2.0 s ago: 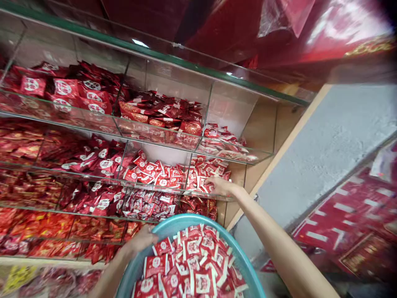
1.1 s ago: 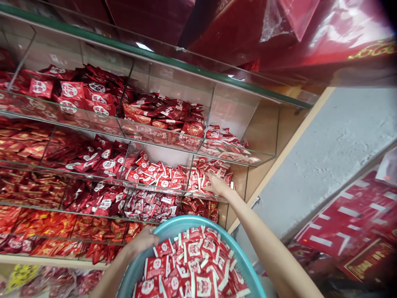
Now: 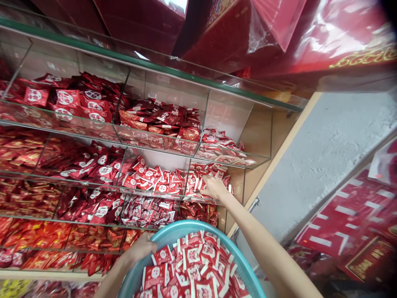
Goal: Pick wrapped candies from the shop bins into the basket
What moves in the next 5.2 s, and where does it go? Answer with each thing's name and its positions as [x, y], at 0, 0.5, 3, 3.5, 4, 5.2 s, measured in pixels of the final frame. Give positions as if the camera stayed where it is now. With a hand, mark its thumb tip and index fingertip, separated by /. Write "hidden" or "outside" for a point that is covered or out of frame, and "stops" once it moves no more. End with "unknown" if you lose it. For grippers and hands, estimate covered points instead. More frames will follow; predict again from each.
teal plastic basket of candies: [190, 269] [189, 270] outside [188, 297] [186, 293] [191, 276]
red and white wrapped candy: hidden hidden hidden [198, 221] [198, 217] [210, 178]
right hand: [202, 190]/[203, 181] [195, 190]/[192, 178] unknown

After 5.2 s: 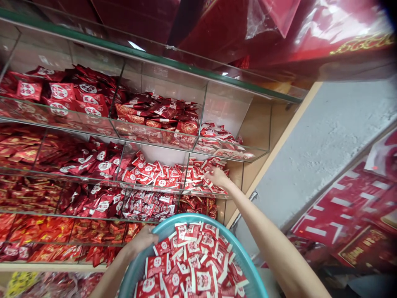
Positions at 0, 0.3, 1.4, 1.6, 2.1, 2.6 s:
right hand: [206, 175]/[208, 173] [198, 186]/[204, 183] [199, 191]/[202, 186] [194, 187]/[200, 185] [197, 184]/[202, 187] [198, 183]/[201, 184]

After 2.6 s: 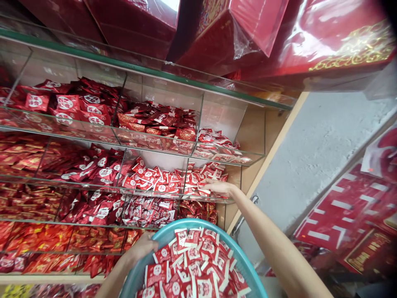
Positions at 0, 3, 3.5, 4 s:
right hand: [198, 188]/[200, 188] [195, 201]/[197, 192] [191, 187]/[197, 182] [187, 195]/[194, 178]

